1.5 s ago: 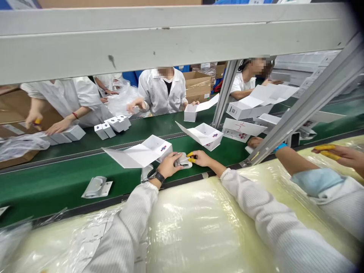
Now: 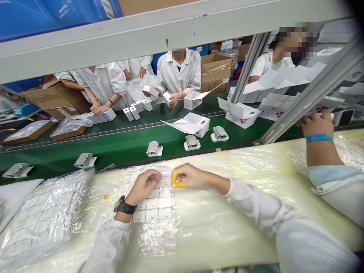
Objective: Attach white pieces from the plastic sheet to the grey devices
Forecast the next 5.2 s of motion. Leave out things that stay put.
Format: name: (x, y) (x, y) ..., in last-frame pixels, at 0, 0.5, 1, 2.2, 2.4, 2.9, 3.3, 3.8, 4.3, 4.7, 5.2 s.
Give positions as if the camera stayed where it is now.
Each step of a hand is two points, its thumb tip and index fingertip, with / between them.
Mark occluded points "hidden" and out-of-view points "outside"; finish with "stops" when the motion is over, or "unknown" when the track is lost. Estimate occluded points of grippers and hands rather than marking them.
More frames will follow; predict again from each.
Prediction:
small white plastic cover: (167, 180) (200, 157) (211, 139) hidden hidden hidden hidden hidden hidden hidden hidden
small white plastic cover: hidden hidden hidden hidden hidden (145, 196) (186, 170) (214, 161) (221, 138) (224, 137) (228, 135)
left hand: (159, 180)/(163, 177) (200, 162)/(200, 163) (206, 143)/(206, 132) (154, 191)/(156, 190) (150, 196)/(154, 194) (144, 191)/(150, 191) (180, 174)/(183, 174) (211, 165)/(208, 169) (219, 141)/(220, 133) (221, 139)/(223, 133) (226, 137)/(229, 132)
right hand: (173, 189)/(175, 186) (205, 164)/(202, 158) (214, 143)/(215, 138) (169, 199)/(167, 198) (160, 205)/(159, 200) (153, 208)/(152, 204) (189, 174)/(189, 168) (218, 167)/(214, 162) (225, 141)/(226, 139) (227, 141)/(228, 140) (231, 137)/(230, 135)

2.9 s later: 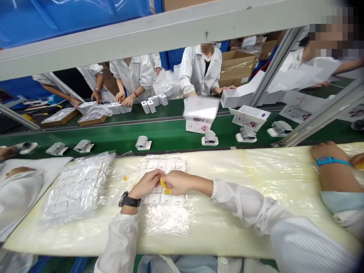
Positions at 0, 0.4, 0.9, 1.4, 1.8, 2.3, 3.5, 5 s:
small white plastic cover: (161, 182) (202, 162) (230, 158) (237, 137) (240, 136) (245, 135) hidden hidden
left hand: (160, 177)/(165, 178) (197, 165)/(199, 166) (227, 161)/(223, 165) (235, 140)/(237, 132) (238, 138)/(240, 132) (243, 136)/(247, 132) (164, 184)/(169, 181) (213, 147)/(214, 138)
right hand: (168, 193)/(168, 189) (206, 165)/(205, 161) (234, 164)/(229, 159) (241, 141)/(242, 139) (242, 141)/(243, 140) (247, 137)/(246, 136) (179, 203)/(177, 197) (223, 147)/(228, 146)

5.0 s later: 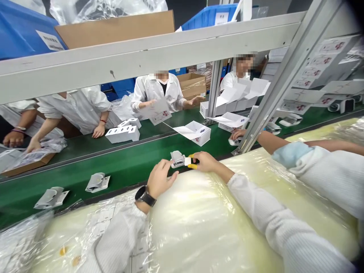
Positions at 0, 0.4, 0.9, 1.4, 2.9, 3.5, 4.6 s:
small white plastic cover: hidden hidden hidden hidden (134, 217) (160, 164) hidden
left hand: (176, 172)/(175, 162) (184, 159)/(182, 150) (188, 158)/(186, 149) (187, 160)/(185, 150) (126, 226)/(133, 219) (151, 171)/(153, 163) (152, 176)/(156, 166)
right hand: (189, 168)/(194, 165) (192, 161)/(193, 157) (195, 160)/(196, 157) (204, 149)/(207, 148) (137, 226)/(141, 212) (163, 168)/(163, 165) (179, 159)/(180, 157)

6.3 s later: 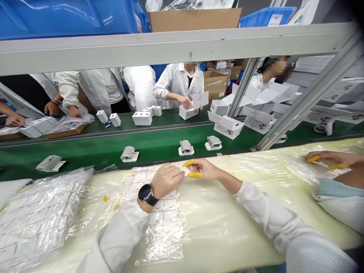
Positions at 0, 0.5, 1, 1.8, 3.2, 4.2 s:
small white plastic cover: (185, 171) (199, 148) (202, 148) hidden hidden hidden
small white plastic cover: hidden hidden hidden hidden (180, 161) (192, 148)
left hand: (183, 176)/(182, 180) (192, 152)/(193, 146) (196, 151)/(198, 146) (145, 176)/(146, 175) (173, 165)/(174, 158) (187, 149)/(187, 145)
right hand: (189, 177)/(184, 169) (201, 152)/(202, 146) (203, 152)/(201, 147) (187, 187)/(185, 187) (182, 164)/(182, 160) (194, 152)/(195, 150)

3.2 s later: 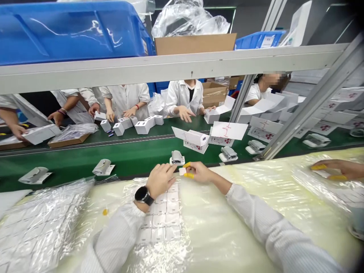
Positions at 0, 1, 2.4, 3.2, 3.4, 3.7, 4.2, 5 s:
small white plastic cover: (183, 171) (194, 157) hidden hidden hidden hidden hidden hidden
small white plastic cover: hidden hidden hidden (142, 201) (147, 194) (155, 187) (172, 160) (180, 160)
left hand: (175, 176)/(176, 168) (189, 158)/(189, 154) (144, 197)/(146, 196) (139, 205)/(143, 199) (145, 199)/(148, 194) (149, 192)/(153, 191) (159, 168)/(160, 160) (174, 159)/(174, 154)
right hand: (184, 175)/(184, 170) (197, 161)/(197, 160) (172, 204)/(171, 205) (145, 208)/(150, 201) (148, 197)/(155, 191) (155, 194)/(157, 186) (173, 166)/(175, 163) (181, 164)/(184, 162)

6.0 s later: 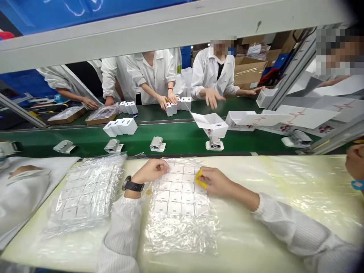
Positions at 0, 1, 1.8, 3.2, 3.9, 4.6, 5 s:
small white plastic cover: hidden (165, 169) (184, 162) (206, 143) hidden hidden hidden
left hand: (170, 169)/(169, 170) (162, 183)/(166, 173) (181, 165)/(180, 167) (201, 144)/(202, 140) (190, 145)/(189, 141) (159, 178)/(161, 174) (161, 180)/(164, 172)
right hand: (198, 181)/(198, 181) (170, 172)/(167, 167) (188, 169)/(186, 160) (207, 149)/(210, 146) (214, 162)/(220, 164) (165, 178)/(164, 174) (165, 178)/(164, 175)

